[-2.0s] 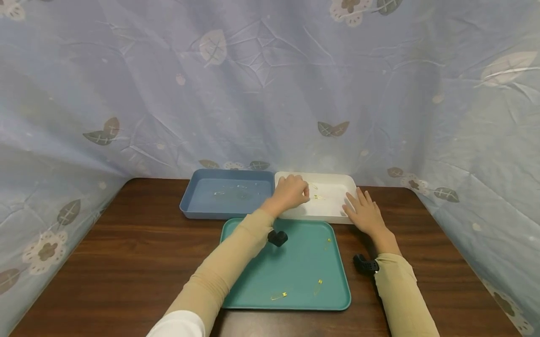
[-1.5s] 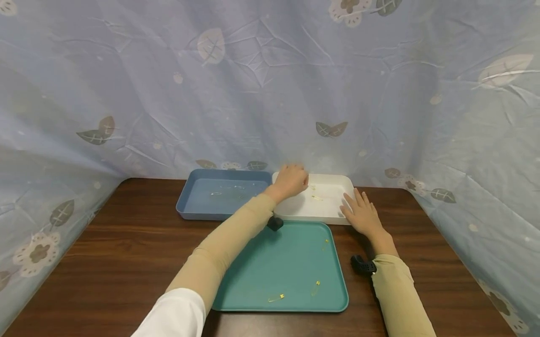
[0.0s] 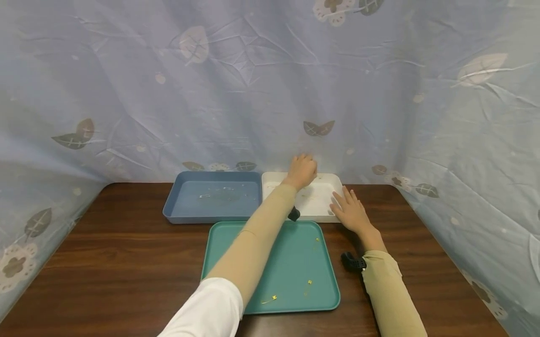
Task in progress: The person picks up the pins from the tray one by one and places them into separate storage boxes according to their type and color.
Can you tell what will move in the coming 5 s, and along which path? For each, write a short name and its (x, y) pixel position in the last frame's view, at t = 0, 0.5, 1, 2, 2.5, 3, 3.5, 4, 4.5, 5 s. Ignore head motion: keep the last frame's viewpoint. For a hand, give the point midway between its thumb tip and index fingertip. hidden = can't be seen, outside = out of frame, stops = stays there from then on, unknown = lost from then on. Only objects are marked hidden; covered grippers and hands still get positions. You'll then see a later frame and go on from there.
left hand: (314, 174) (312, 177) (313, 175) (298, 199) (281, 217) (264, 229) (262, 247) (267, 274) (263, 296) (263, 297)

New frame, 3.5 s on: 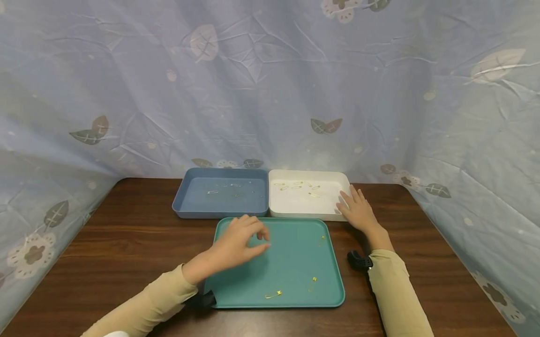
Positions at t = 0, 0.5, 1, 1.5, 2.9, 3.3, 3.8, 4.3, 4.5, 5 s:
gold pin: (274, 295) (274, 295) (274, 295) (275, 295) (266, 263) (268, 248) (280, 225) (296, 206) (303, 198) hidden
left hand: (268, 243) (272, 269) (268, 291) (268, 292) (257, 264) (260, 249) (273, 226) (289, 205) (295, 199) (307, 185)

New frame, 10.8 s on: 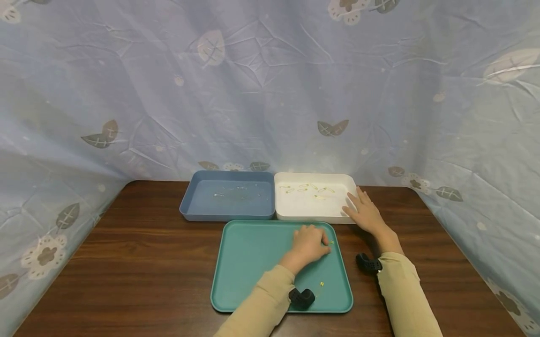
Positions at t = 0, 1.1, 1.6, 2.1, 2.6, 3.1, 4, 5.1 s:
gold pin: (331, 244) (328, 240) (322, 227) (312, 209) (305, 190) hidden hidden hidden
left hand: (327, 247) (322, 240) (318, 228) (306, 210) (299, 190) (294, 182) (295, 179) (293, 205)

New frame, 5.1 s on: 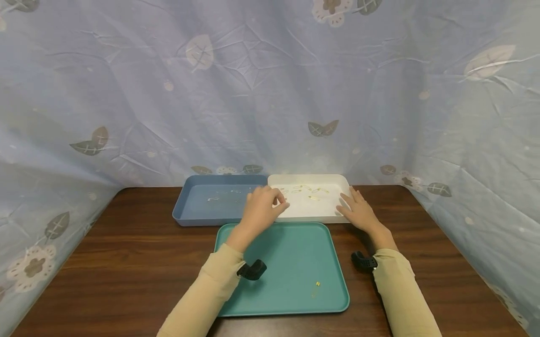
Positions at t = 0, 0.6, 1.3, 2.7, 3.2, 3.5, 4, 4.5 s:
gold pin: (316, 286) (316, 286) (316, 286) (315, 282) (314, 283) (313, 276) (305, 240) (306, 213)
left hand: (286, 205) (302, 233) (312, 274) (307, 281) (305, 280) (303, 272) (299, 239) (298, 213)

